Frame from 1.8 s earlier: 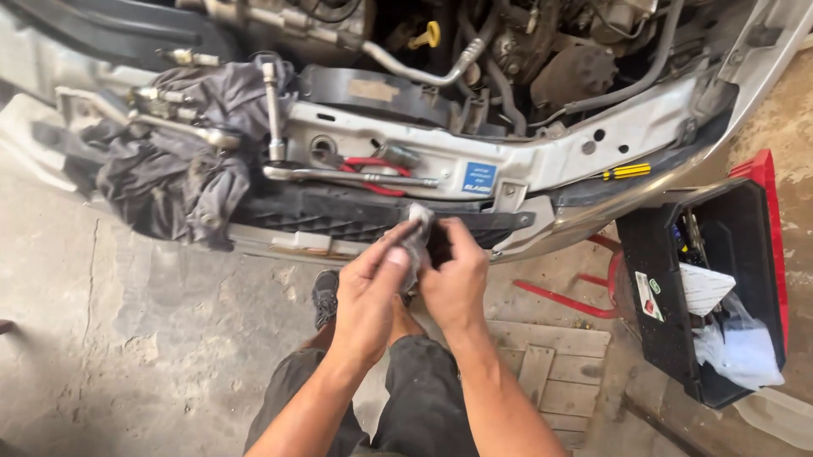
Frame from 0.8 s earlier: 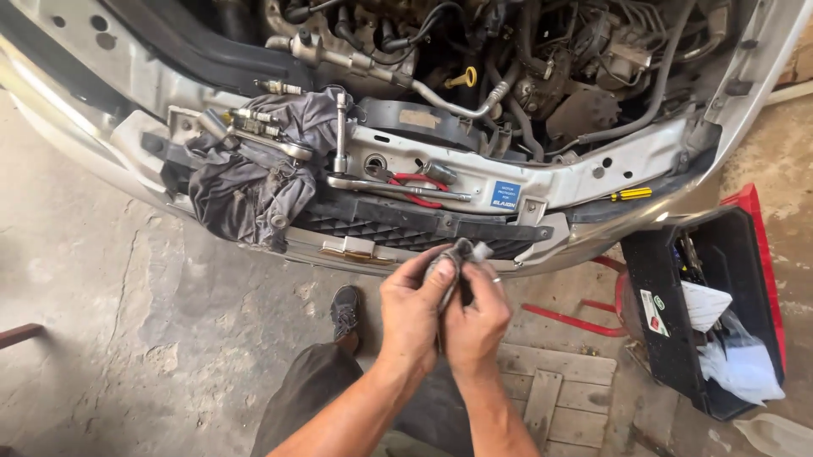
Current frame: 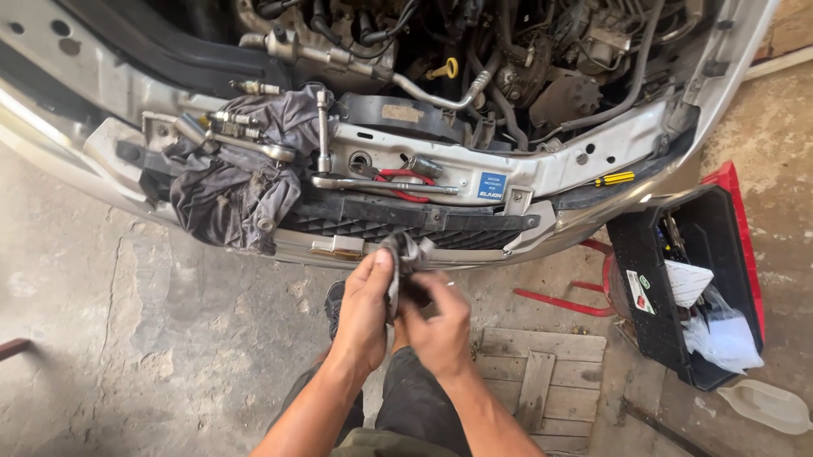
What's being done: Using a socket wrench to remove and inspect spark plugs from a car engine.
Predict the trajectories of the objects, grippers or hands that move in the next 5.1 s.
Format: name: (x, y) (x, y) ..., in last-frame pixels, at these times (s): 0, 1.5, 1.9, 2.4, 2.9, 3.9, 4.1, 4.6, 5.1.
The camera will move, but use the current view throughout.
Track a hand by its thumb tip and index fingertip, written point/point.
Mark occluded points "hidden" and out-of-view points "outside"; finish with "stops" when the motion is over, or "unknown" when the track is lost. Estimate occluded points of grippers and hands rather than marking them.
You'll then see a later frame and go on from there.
small dirty grey rag: (401, 264) (420, 289) (408, 284) (408, 270) (432, 236) (439, 256) (457, 253) (454, 278) (435, 282)
left hand: (395, 243)/(416, 241) (404, 241)/(462, 265) (366, 248)/(421, 241) (412, 309)/(429, 305) (415, 265)/(419, 223) (400, 235)/(407, 229) (450, 266)/(450, 247) (451, 268)/(464, 271) (422, 259)/(432, 262)
right hand: (393, 289)/(403, 284) (407, 320)/(418, 279) (412, 323)/(422, 273) (425, 261)/(405, 265) (427, 267)/(424, 237) (487, 252)/(489, 244) (445, 267)/(444, 258) (454, 293)/(440, 297) (433, 316)/(444, 275)

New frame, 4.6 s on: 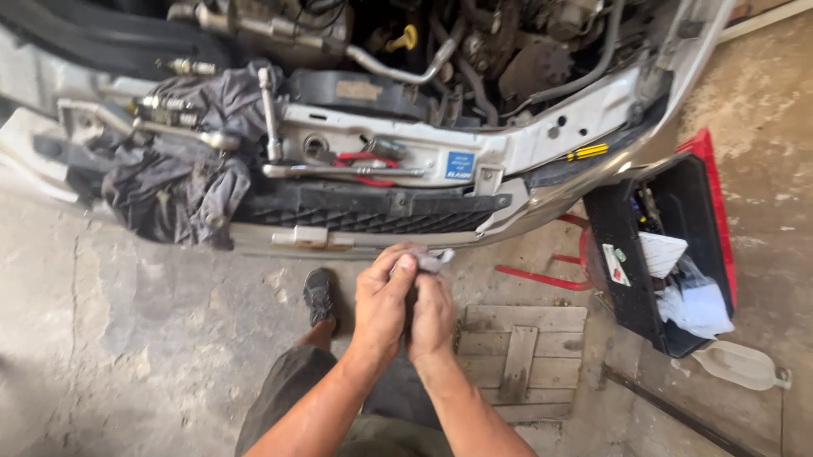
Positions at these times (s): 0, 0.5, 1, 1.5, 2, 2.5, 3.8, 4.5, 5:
small dirty grey rag: (422, 264) (400, 270) (461, 184) stops
left hand: (412, 257)/(426, 259) (382, 248)/(394, 250) (362, 244)/(308, 194) (305, 243)/(217, 203) (394, 218)/(341, 171) (411, 192)/(375, 154) (442, 48)/outside outside (396, 153)/(376, 81)
right hand: (422, 279)/(408, 285) (393, 309)/(405, 264) (481, 210)/(492, 171) (525, 174)/(583, 147) (503, 179)/(555, 143) (480, 172)/(516, 132) (506, 169)/(537, 130) outside (516, 36)/outside

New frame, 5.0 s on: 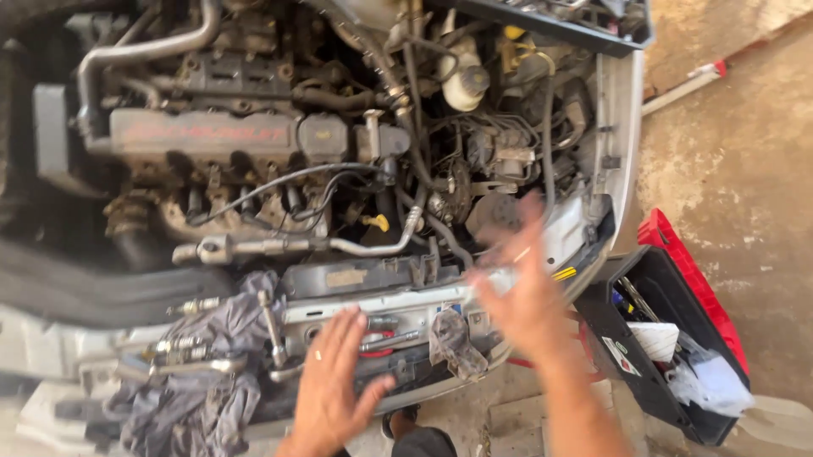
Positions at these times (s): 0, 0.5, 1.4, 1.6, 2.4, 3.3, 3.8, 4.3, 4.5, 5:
left hand: (390, 379)/(361, 314) (385, 411)/(356, 353) (371, 414)/(350, 367) (369, 412)/(348, 366) (360, 422)/(347, 415) (392, 419)/(346, 366) (272, 406)/(259, 372) (357, 375)/(336, 338) (356, 378)/(318, 338) (426, 438)/(432, 403)

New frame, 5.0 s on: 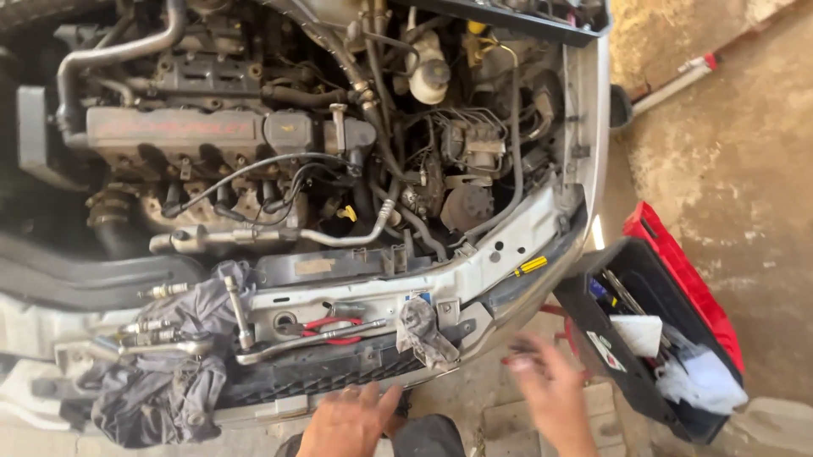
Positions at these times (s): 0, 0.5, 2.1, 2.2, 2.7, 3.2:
left hand: (382, 429)/(390, 394) (416, 418)/(402, 357) (171, 362)/(69, 366) (224, 363)/(108, 377) (345, 345)/(306, 307) (342, 332)/(323, 298)
right hand: (518, 365)/(515, 340) (552, 351)/(573, 297) (633, 320)/(777, 302) (645, 315)/(786, 293) (547, 300)/(598, 266) (398, 332)/(409, 293)

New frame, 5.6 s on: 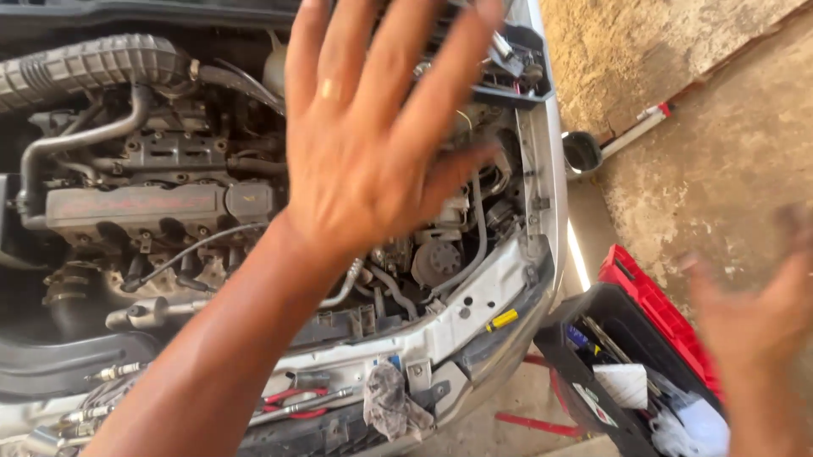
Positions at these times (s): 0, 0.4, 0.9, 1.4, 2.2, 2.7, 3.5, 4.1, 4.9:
left hand: (503, 140)/(474, 4) (435, 134)/(397, 39) (410, 161)/(364, 30) (388, 208)/(363, 138) (323, 398)/(305, 360) (366, 362)/(329, 301) outside (337, 361)/(300, 324) (313, 328)/(296, 297)
right hand: (666, 272)/(762, 223) (481, 381)/(499, 336) (423, 402)/(429, 368) (365, 441)/(368, 401) outside/(433, 436) (382, 354)/(443, 295) (323, 372)/(335, 302) (348, 354)/(375, 301) (349, 352)/(362, 313)

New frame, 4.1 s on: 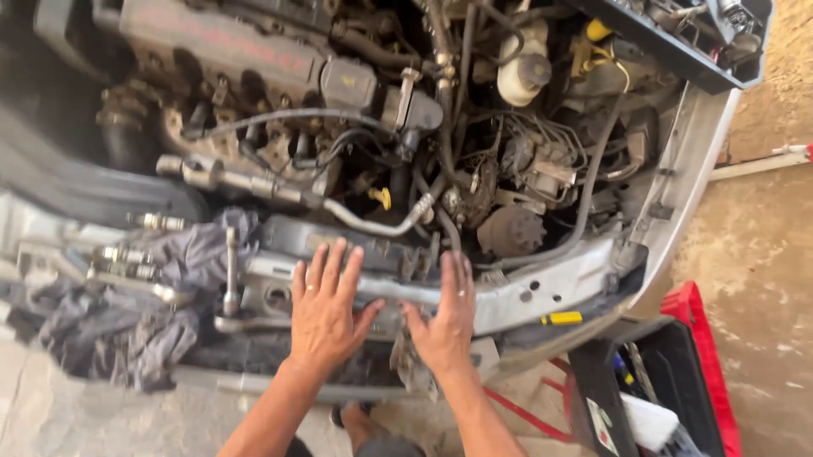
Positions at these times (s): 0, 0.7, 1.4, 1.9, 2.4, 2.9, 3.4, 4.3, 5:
left hand: (383, 302)/(360, 250) (360, 255)/(352, 216) (362, 256)/(349, 210) (365, 264)/(349, 215) (364, 265)/(351, 223) (361, 261)/(346, 230) (364, 260)/(348, 231) (359, 263)/(342, 234) (365, 266)/(349, 236)
right hand: (398, 300)/(447, 255) (389, 294)/(415, 258) (479, 336)/(513, 299) (476, 229)/(499, 198) (415, 269)/(432, 248) stops

